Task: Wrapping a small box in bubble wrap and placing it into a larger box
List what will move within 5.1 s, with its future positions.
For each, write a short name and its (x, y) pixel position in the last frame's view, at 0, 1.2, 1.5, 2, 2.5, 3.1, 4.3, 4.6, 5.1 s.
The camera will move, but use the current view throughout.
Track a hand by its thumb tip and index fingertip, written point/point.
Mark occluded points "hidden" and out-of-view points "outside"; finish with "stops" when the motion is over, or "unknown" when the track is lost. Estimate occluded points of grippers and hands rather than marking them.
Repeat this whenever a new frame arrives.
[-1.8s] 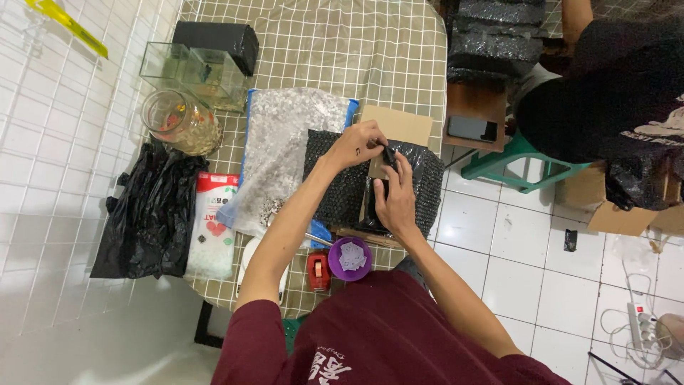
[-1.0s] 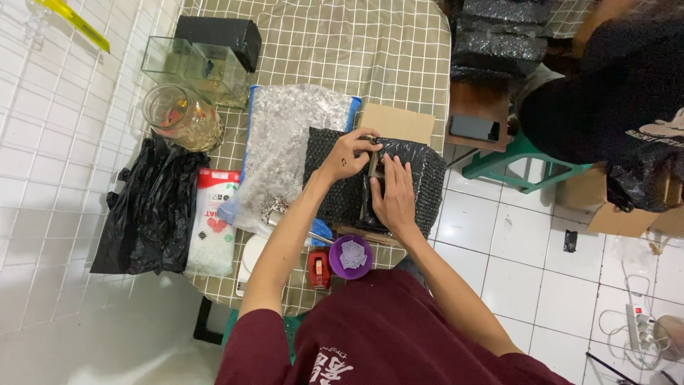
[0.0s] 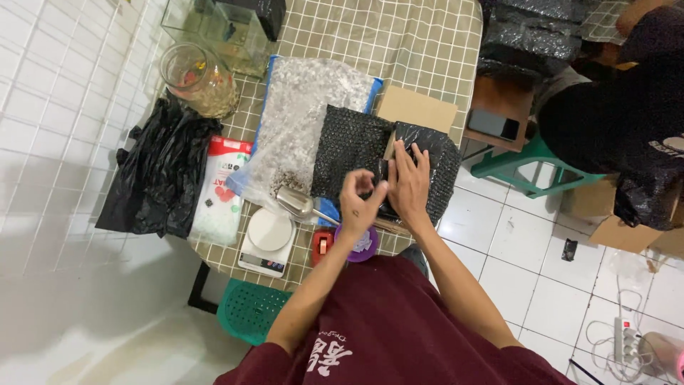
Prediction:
left hand: (386, 182)/(372, 175) (386, 183)/(382, 178) (385, 181)/(383, 177) (382, 176)/(380, 177) (379, 144)/(395, 118) (382, 130)/(390, 139) (391, 121)/(388, 136) (389, 127)/(384, 145) (352, 161)/(358, 160)

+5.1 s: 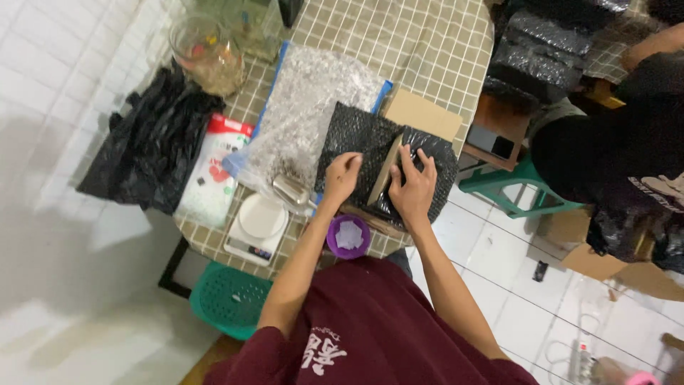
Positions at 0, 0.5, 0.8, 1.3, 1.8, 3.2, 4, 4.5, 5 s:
black bubble wrap sheet: (385, 164) (376, 168) (378, 166) (386, 164) (389, 165) (414, 164) (422, 163) (417, 162) (415, 165)
left hand: (358, 156)/(363, 156) (366, 215)/(367, 207) (377, 227)/(367, 210) (343, 198)/(338, 186) (340, 154)/(321, 152) (394, 155)/(400, 147) (415, 160)/(432, 154) (424, 169)/(418, 142) (422, 168)/(428, 169)
right hand: (392, 166)/(401, 146) (393, 164)/(401, 147) (394, 165)/(404, 148) (394, 165)/(404, 148) (392, 164)/(403, 147) (395, 164)/(410, 142) (410, 168)/(418, 155) (412, 167)/(414, 160) (405, 169)/(451, 134)

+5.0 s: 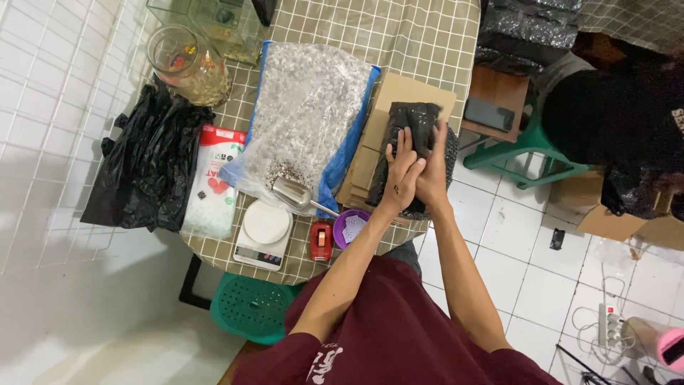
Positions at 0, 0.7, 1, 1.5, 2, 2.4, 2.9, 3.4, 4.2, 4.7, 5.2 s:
left hand: (420, 157)/(427, 157) (431, 169)/(428, 176) (446, 182)/(423, 171) (433, 174)/(439, 145) (434, 173)/(443, 144) (433, 172)/(441, 147) (429, 167)/(445, 146) (429, 166)/(429, 138) (430, 170)/(429, 142) (433, 166)/(432, 144) (434, 159)/(435, 137)
right hand: (403, 160)/(446, 118) (449, 115)/(454, 118) (433, 124)/(455, 127) (447, 133)/(438, 142) (445, 145)/(446, 146) (438, 111)/(454, 107) (437, 116)/(448, 123) (445, 132)/(451, 119) (439, 145)/(444, 143) (361, 207)/(361, 191) (369, 199)/(371, 202)

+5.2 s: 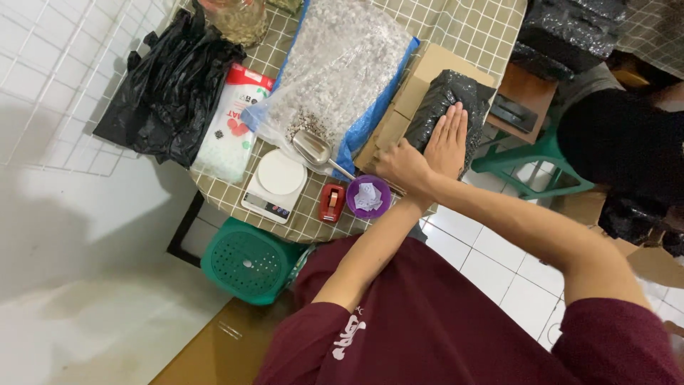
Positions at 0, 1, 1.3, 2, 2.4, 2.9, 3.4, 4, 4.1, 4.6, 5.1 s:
black bubble wrap sheet: (447, 120) (444, 112) (444, 112) (445, 125) (428, 130) (412, 124) stops
left hand: (460, 134)/(466, 111) (456, 128)/(461, 102) (456, 127)/(461, 101) (476, 145)/(462, 104) (396, 83)/(401, 81) (385, 187)/(399, 144) (390, 178)/(396, 159) (392, 172)/(393, 158) (391, 171)/(393, 158) (394, 168)/(394, 158) (393, 137)/(407, 123)
right hand: (387, 165)/(388, 167) (376, 156)/(384, 159) (376, 149)/(378, 155) (390, 125)/(393, 117) (493, 138)/(491, 135) (423, 192)/(474, 160) (417, 190)/(457, 165) (418, 184)/(450, 165) (419, 184)/(448, 165) (419, 182)/(444, 168) (476, 156)/(491, 128)

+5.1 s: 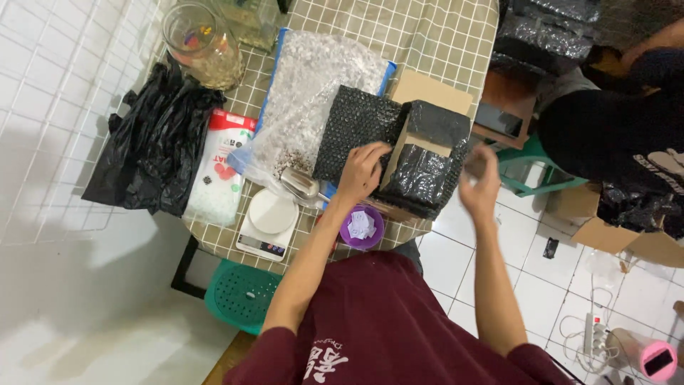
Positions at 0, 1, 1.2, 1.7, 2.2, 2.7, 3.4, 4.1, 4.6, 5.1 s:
black bubble wrap sheet: (393, 148) (398, 130) (397, 132) (391, 132) (392, 132) (396, 136) (394, 144) (399, 148) (405, 142) (401, 138)
left hand: (378, 163)/(390, 149) (392, 149)/(400, 133) (391, 153)/(399, 135) (392, 152)/(399, 137) (387, 146)/(397, 132) (365, 196)/(385, 172) (390, 228)/(401, 217) (409, 194)/(413, 187) (416, 157)/(419, 151) (408, 146)/(406, 126)
right hand: (462, 174)/(474, 147) (466, 95)/(478, 94) (452, 113)/(456, 111) (434, 119)/(445, 118) (434, 118)/(448, 120) (434, 192)/(467, 161) (430, 234)/(442, 200) (438, 210)/(441, 206) (443, 177)/(453, 176) (419, 153)/(418, 141)

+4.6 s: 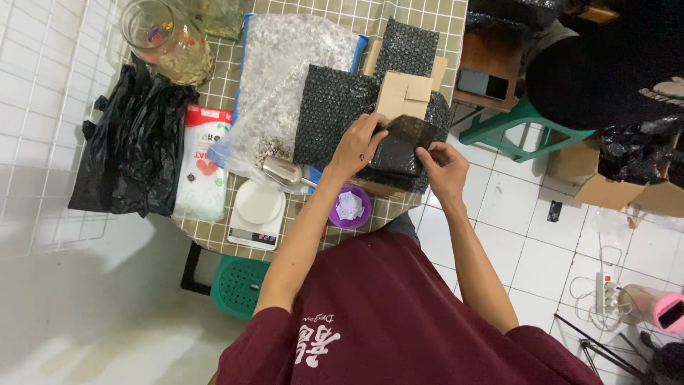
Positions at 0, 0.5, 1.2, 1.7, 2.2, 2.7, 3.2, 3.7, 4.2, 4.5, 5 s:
black bubble wrap sheet: (376, 118) (371, 114) (369, 118) (375, 120) (397, 114) (404, 98) (410, 93) (404, 117) (412, 107) (411, 107) (401, 102)
small cardboard box: (402, 118) (402, 118) (396, 123) (393, 126) (404, 127) (419, 105) (439, 75) (439, 75) hidden hidden hidden
left hand: (386, 131)/(388, 125) (379, 122)/(373, 101) (318, 132)/(288, 120) (354, 108)/(343, 106) (411, 122)/(402, 130) (437, 135)/(407, 111) (386, 129)/(383, 124) (366, 142)/(361, 140) (391, 131)/(386, 130) (384, 138)/(379, 132) (337, 112)/(335, 113)
right hand: (419, 149)/(429, 146) (390, 128)/(386, 115) (385, 131)/(376, 117) (370, 138)/(376, 116) (393, 129)/(389, 116) (433, 90)/(425, 84) (417, 40)/(424, 30) (431, 90)/(435, 81) (413, 113)/(403, 84) (408, 127)/(402, 86) (410, 119)/(401, 86)

